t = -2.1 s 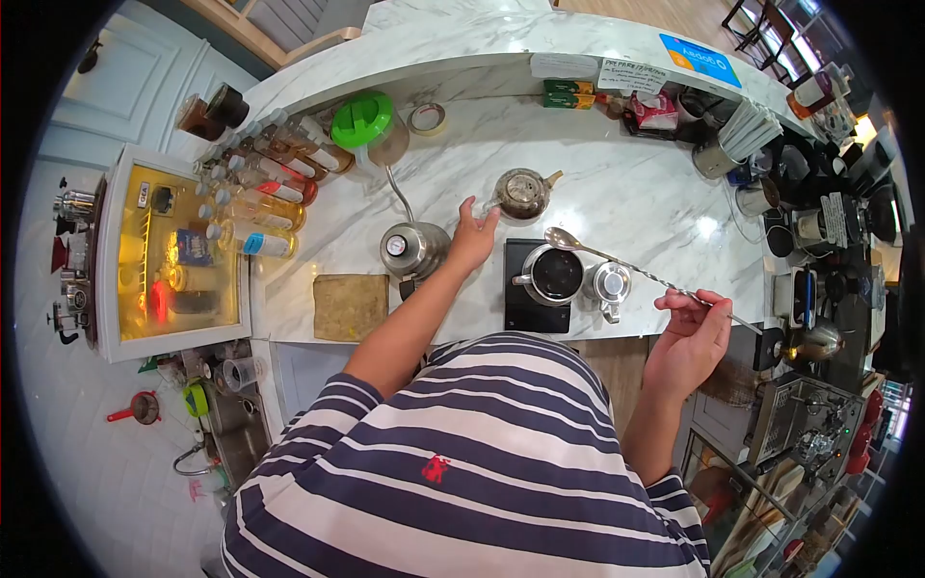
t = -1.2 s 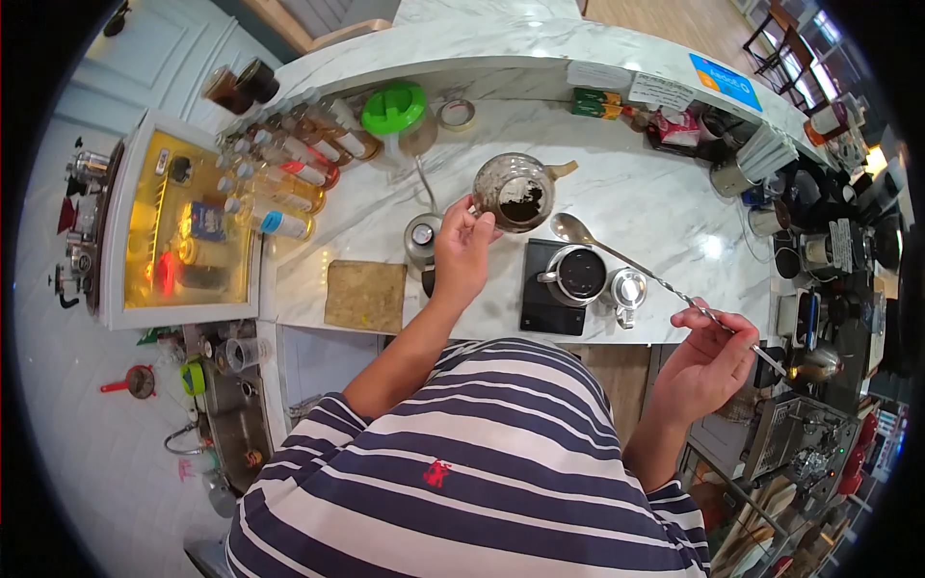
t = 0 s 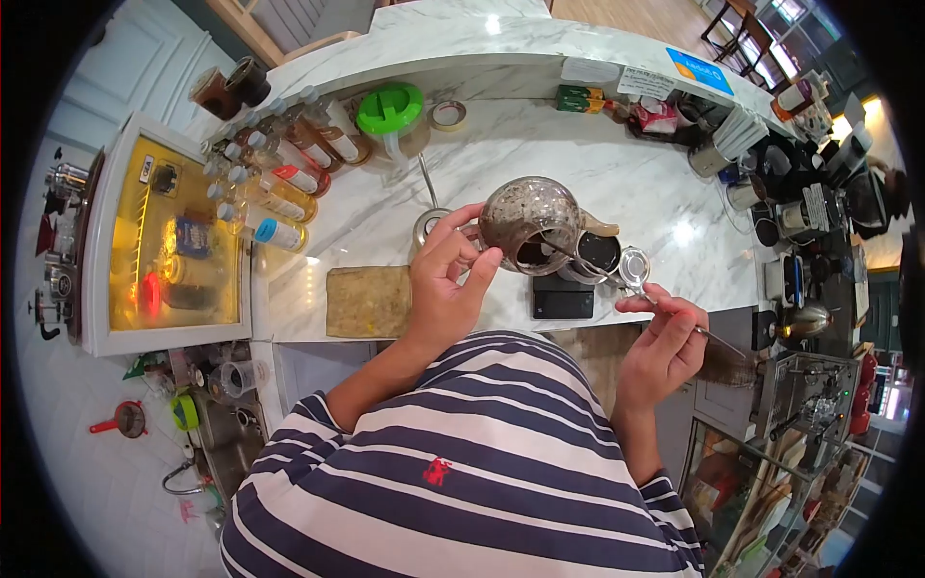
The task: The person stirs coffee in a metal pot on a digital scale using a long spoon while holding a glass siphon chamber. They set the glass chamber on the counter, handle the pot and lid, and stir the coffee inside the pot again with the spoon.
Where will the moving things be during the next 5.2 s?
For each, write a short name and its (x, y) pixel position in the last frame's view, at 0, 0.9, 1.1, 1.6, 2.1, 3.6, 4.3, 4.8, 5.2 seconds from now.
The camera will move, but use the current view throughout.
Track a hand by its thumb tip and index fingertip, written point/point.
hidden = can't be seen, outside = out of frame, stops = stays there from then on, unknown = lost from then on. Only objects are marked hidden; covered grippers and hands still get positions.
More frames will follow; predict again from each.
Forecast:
glass teapot: (532, 224) (529, 193) stops
long twisted metal spoon: (636, 292) (687, 304) (677, 305) (671, 297) (659, 294) (651, 297) (653, 295) (645, 290) (654, 288)
left hand: (496, 254)/(480, 267) (498, 195)/(495, 212) (510, 190)/(508, 204) (513, 192)/(513, 204) (528, 223)/(513, 207) (567, 264)/(559, 255) (569, 263)/(560, 254) unknown
right hand: (688, 315)/(661, 299) (739, 344)/(719, 331) (720, 335)/(701, 325) (707, 319)/(689, 310) (683, 310)/(666, 301) (663, 307)/(656, 303) (664, 306)/(657, 301) (653, 301)/(646, 297) (663, 295)/(656, 291)

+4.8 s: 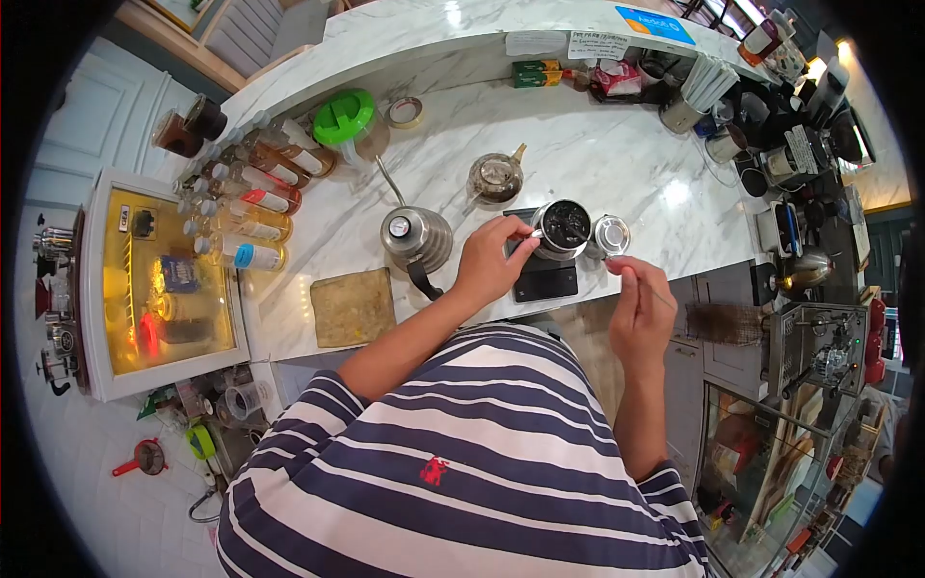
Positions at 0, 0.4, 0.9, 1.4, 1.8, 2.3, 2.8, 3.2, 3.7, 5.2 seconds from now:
long twisted metal spoon: (614, 260) (624, 256) (629, 263) (627, 256) (636, 251) (631, 227) (636, 224) (632, 218) (632, 222) (662, 177)
right hand: (624, 270)/(616, 266) (635, 262)/(627, 259) (641, 270)/(633, 267) (635, 266)/(629, 262) (644, 257)/(640, 253) (628, 233)/(632, 234) (631, 229)/(636, 229) (627, 223)/(632, 225) (629, 225)/(633, 228) (706, 170)/(686, 178)

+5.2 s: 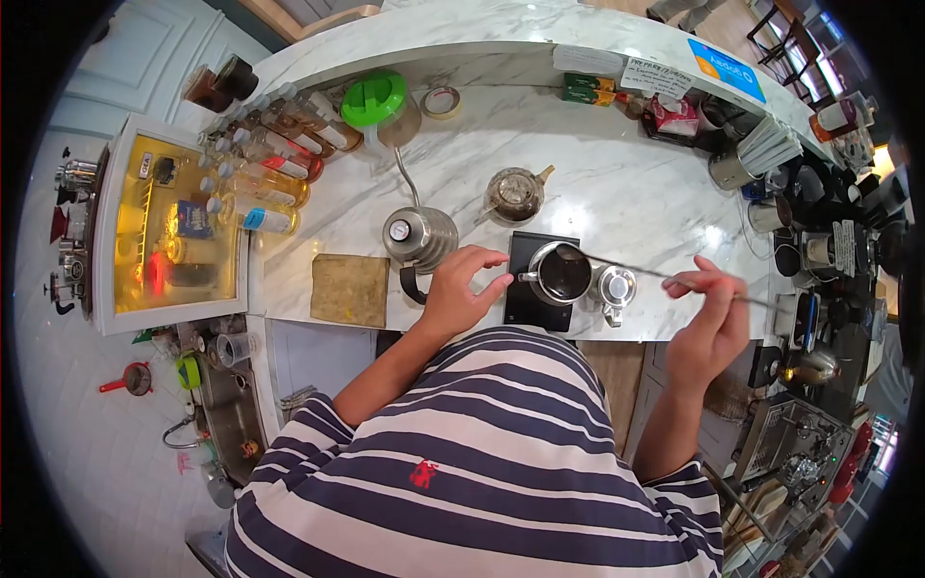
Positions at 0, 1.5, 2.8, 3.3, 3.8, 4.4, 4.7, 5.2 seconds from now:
long twisted metal spoon: (665, 276) (566, 186) stops
round metal lid: (617, 285) (610, 284) (557, 275) (565, 273) stops
small steel pitcher: (603, 289) (603, 289) (603, 289) (603, 289) (647, 301) (472, 340) (471, 303) (483, 285)
left hand: (509, 278)/(504, 260) (504, 288)/(501, 271) (516, 287)/(514, 274) (500, 296)/(496, 278) (499, 308)/(497, 292) (430, 335)/(426, 321) (403, 363)/(401, 350) (359, 370)/(357, 359)
right hand: (721, 278)/(698, 277) (594, 298)/(620, 267) (551, 304)/(557, 250) (626, 309)/(640, 299) (648, 316)/(631, 330) (524, 358)/(509, 372) (489, 324)/(479, 336) (484, 328)/(484, 327)

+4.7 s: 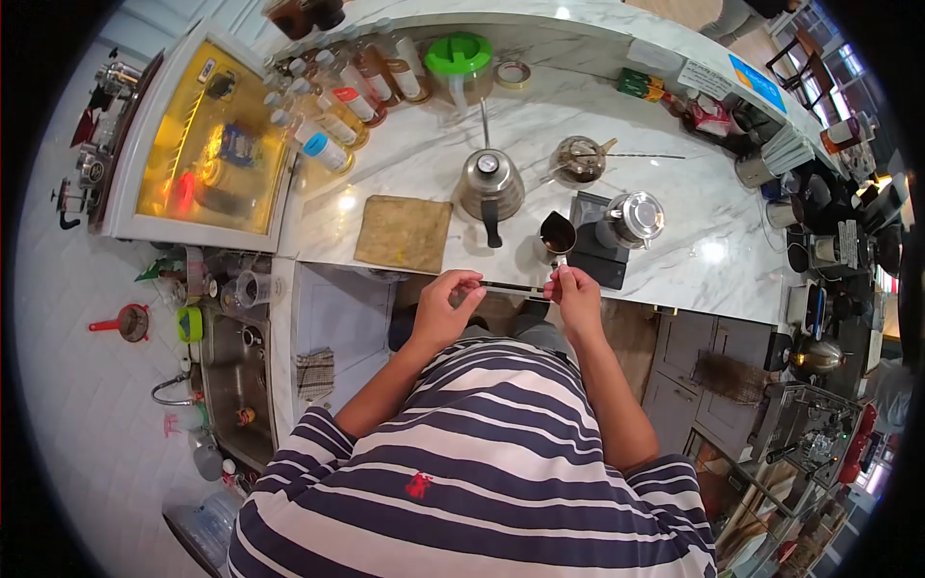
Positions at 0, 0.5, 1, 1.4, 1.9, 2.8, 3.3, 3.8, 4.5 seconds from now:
steel gooseneck kettle: (490, 184) (490, 184) (490, 184) (488, 182) (455, 182) (392, 232) stops
left hand: (481, 292)/(478, 279) (422, 303)/(420, 292) (464, 150)/(455, 140) (491, 119)/(494, 119) (411, 132)/(414, 124) (334, 211)/(341, 202) (340, 245)/(341, 231) (420, 230)/(426, 211) (598, 222)/(595, 210)
right hand: (563, 264)/(550, 277) (558, 268)/(553, 271) (485, 225)/(496, 219) (485, 220)/(482, 226) (484, 218)/(487, 229) (409, 239)/(420, 242) (437, 248)/(454, 232) (581, 244)/(597, 226) (635, 238)/(647, 196)

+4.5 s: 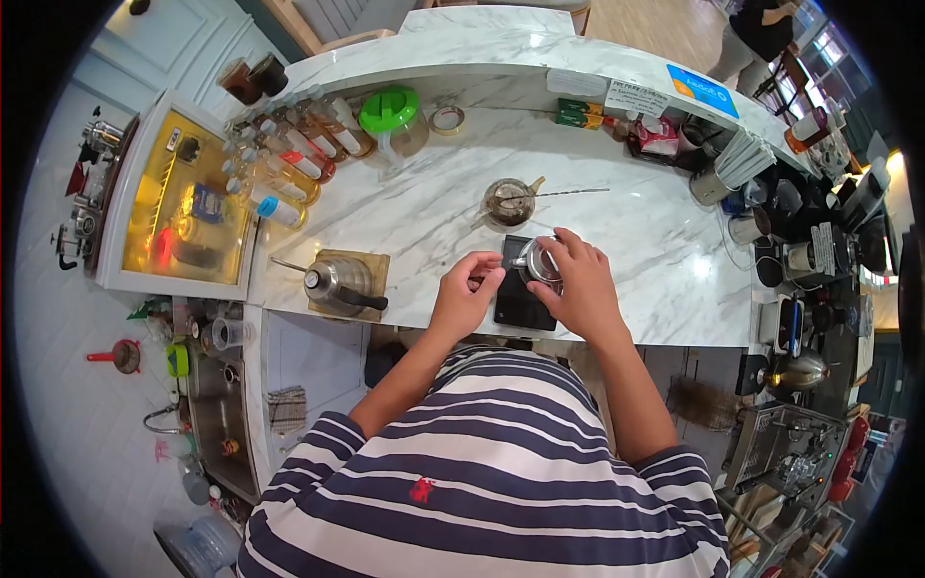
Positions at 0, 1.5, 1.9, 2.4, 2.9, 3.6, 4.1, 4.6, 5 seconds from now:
long twisted metal spoon: (555, 192) (555, 192) (555, 192) (556, 196) (650, 253) (623, 256) (617, 269) stops
round metal lid: (543, 260) (586, 229) stops
left hand: (499, 272)/(499, 260) (506, 246)/(501, 230) (513, 247)/(509, 232) (517, 258)/(512, 257) stops
right hand: (536, 286)/(546, 241) (578, 247)/(582, 223) (569, 211)/(584, 193) (573, 189)/(559, 198) (692, 259)/(678, 253) (641, 257)/(632, 253) (637, 281)/(629, 271) (641, 276)/(635, 265) (636, 282)/(628, 269)

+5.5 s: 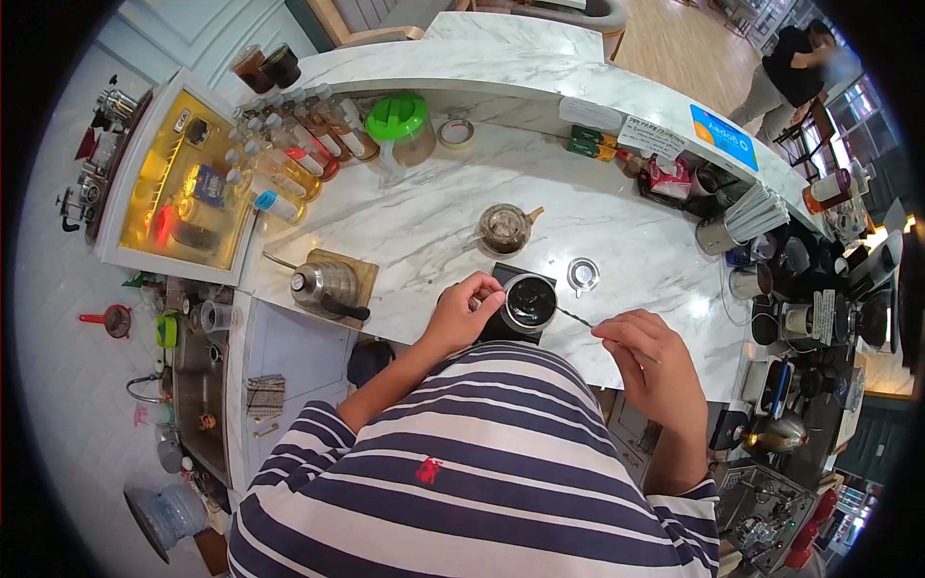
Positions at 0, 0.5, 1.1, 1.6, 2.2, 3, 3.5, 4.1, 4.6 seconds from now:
right hand: (611, 348)/(603, 335) (601, 349)/(591, 337) (594, 326)/(589, 319) (592, 331)/(585, 323) (600, 329)/(589, 324) (600, 323)/(590, 318) (584, 324)/(585, 315) (574, 330)/(575, 329) (583, 331)/(584, 328)

